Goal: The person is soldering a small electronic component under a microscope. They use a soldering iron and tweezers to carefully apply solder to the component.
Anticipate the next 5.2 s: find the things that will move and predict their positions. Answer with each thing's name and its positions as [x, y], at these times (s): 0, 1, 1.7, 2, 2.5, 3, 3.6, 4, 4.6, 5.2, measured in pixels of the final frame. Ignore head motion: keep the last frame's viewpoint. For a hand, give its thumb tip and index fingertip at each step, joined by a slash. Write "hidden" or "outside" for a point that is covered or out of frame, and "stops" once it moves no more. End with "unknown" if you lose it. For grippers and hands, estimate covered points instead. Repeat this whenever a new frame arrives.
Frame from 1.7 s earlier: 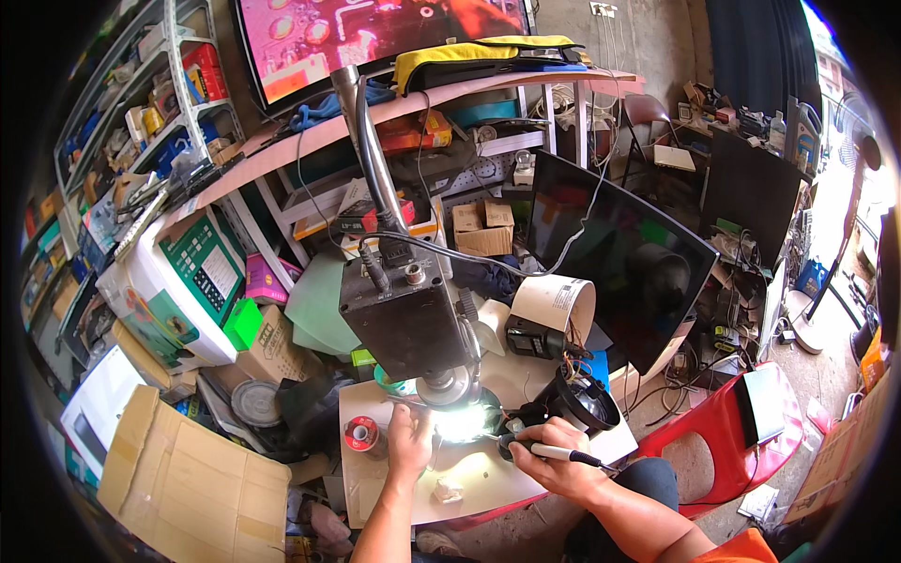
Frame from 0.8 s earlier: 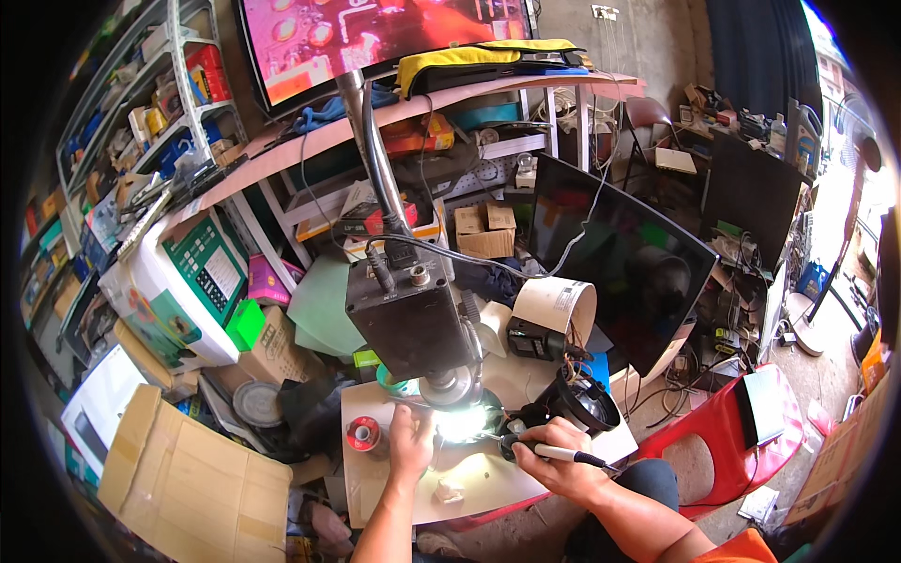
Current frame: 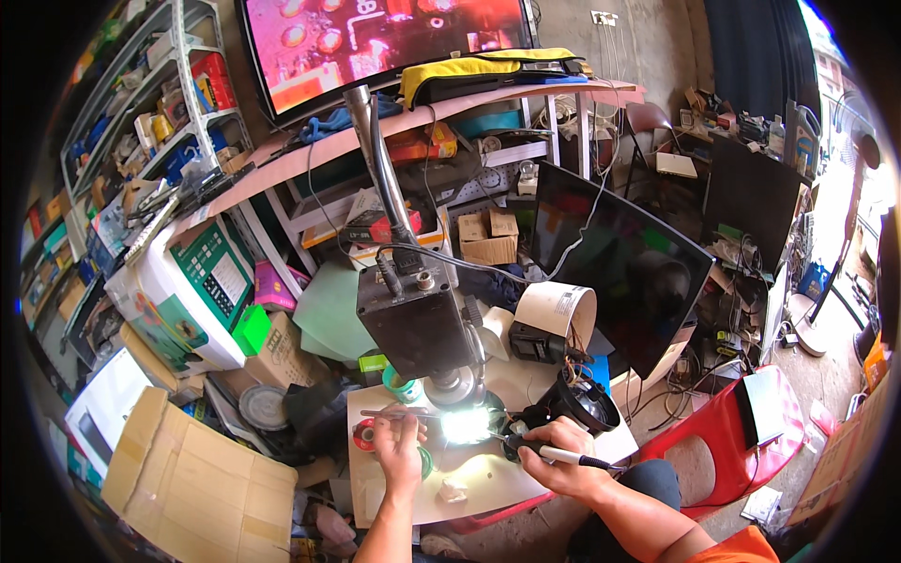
metal tweezers: [394, 414] [403, 414] [420, 417] stops
left hand: [411, 418]/[405, 409] [420, 416]/[418, 405] [439, 416]/[433, 408] stops
right hand: [521, 453]/[531, 440] [532, 449]/[537, 436] [527, 454]/[528, 441] [527, 455]/[524, 442] [529, 464]/[522, 456] [522, 461]/[518, 445] unknown

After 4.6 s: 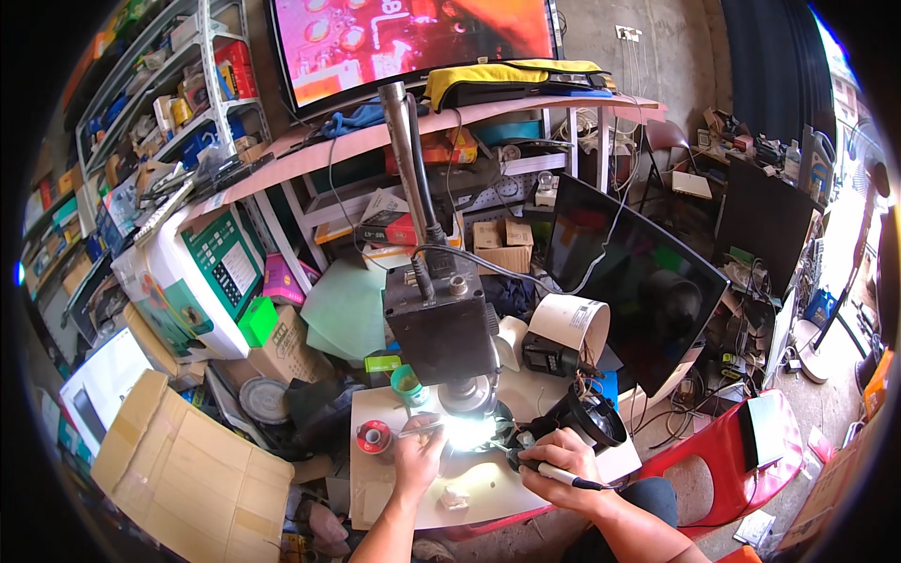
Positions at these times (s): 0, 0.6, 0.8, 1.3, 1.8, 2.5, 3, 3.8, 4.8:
soldering iron with white and black handle: [549, 470] [550, 471] [562, 471] [566, 458] [560, 465] [553, 464] stops
right hand: [525, 473]/[524, 456] [527, 471]/[527, 456] [532, 469]/[533, 457] [537, 463]/[547, 443] [529, 461]/[536, 452] [519, 465]/[530, 453] stops

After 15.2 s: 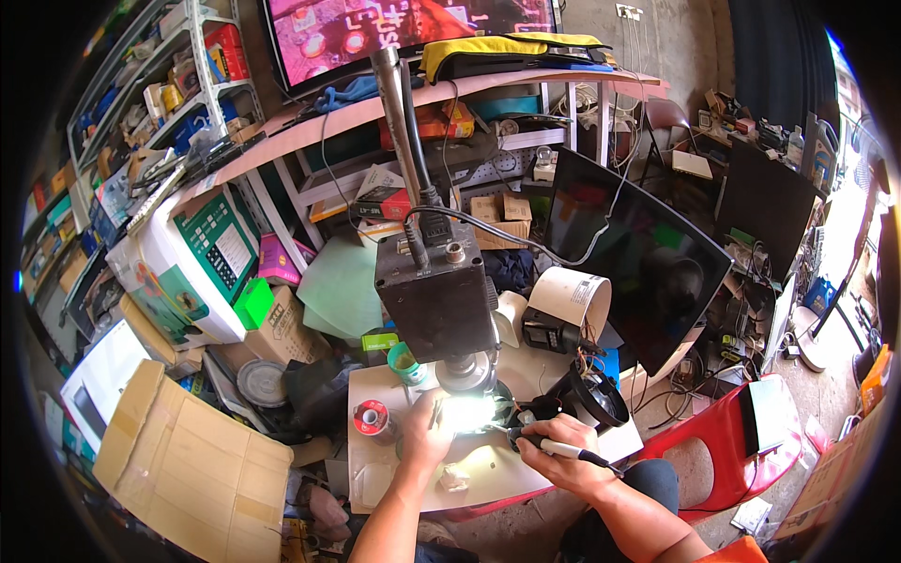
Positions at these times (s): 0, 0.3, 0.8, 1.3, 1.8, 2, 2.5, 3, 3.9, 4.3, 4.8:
soldering iron with white and black handle: [552, 446] [556, 446] [554, 446] [558, 448] [568, 457] [580, 472] [516, 499] [429, 499] [480, 476] [480, 472] [481, 464]
metal tweezers: [436, 412] [437, 412] [435, 413] [417, 411] [396, 416] [382, 417] [387, 502] [381, 499] [370, 494] [354, 506] [364, 514]
left hand: [449, 406]/[447, 395] [450, 405]/[446, 399] [445, 404]/[446, 394] [432, 401]/[429, 389] [413, 404]/[406, 394] [395, 407]/[388, 396] [399, 481]/[393, 454] [424, 491]/[438, 463] [391, 488]/[382, 447] [374, 484]/[378, 462] [391, 489]/[388, 466]
right hand: [521, 447]/[526, 434] [522, 445]/[529, 432] [522, 445]/[529, 432] [523, 446]/[532, 434] [530, 450]/[539, 442] [535, 458]/[547, 446] [507, 488]/[521, 468] [420, 506]/[438, 480] [473, 480]/[487, 468] [473, 475]/[487, 464] [474, 467]/[487, 458]

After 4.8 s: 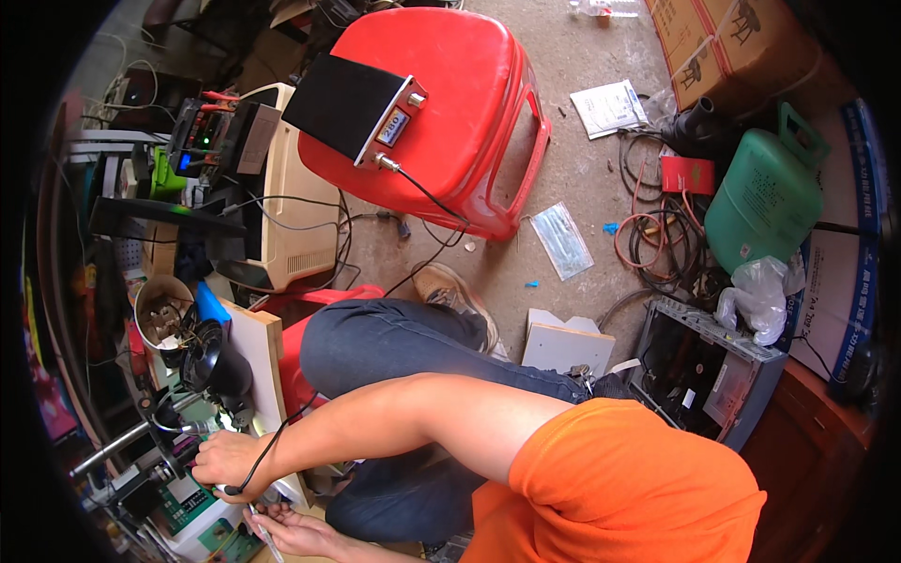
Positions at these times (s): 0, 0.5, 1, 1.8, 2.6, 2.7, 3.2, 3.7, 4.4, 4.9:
soldering iron with white and black handle: [222, 487] [223, 495] [220, 491] [218, 482] [214, 410] [216, 405] [236, 402] [242, 395] [241, 401] [241, 403]
metal tweezers: [266, 536] [267, 541] [264, 540] [263, 531] [226, 478] [220, 463] [235, 427] [242, 429] stops
left hand: [250, 518]/[245, 505] [231, 513]/[221, 484] [228, 511]/[220, 481] [240, 505]/[234, 484] [223, 470]/[220, 461] [218, 454]/[217, 445] [236, 417]/[235, 414] [241, 415]/[241, 410] [239, 420]/[240, 416] [239, 420]/[239, 418]
right hand: [224, 491]/[218, 483] [227, 507]/[217, 493] [226, 503]/[217, 493] [223, 494]/[215, 483] [220, 434]/[211, 417] [223, 425]/[214, 408] [240, 414]/[231, 405] [241, 414]/[238, 398] [241, 420]/[237, 405] [241, 422]/[236, 406]

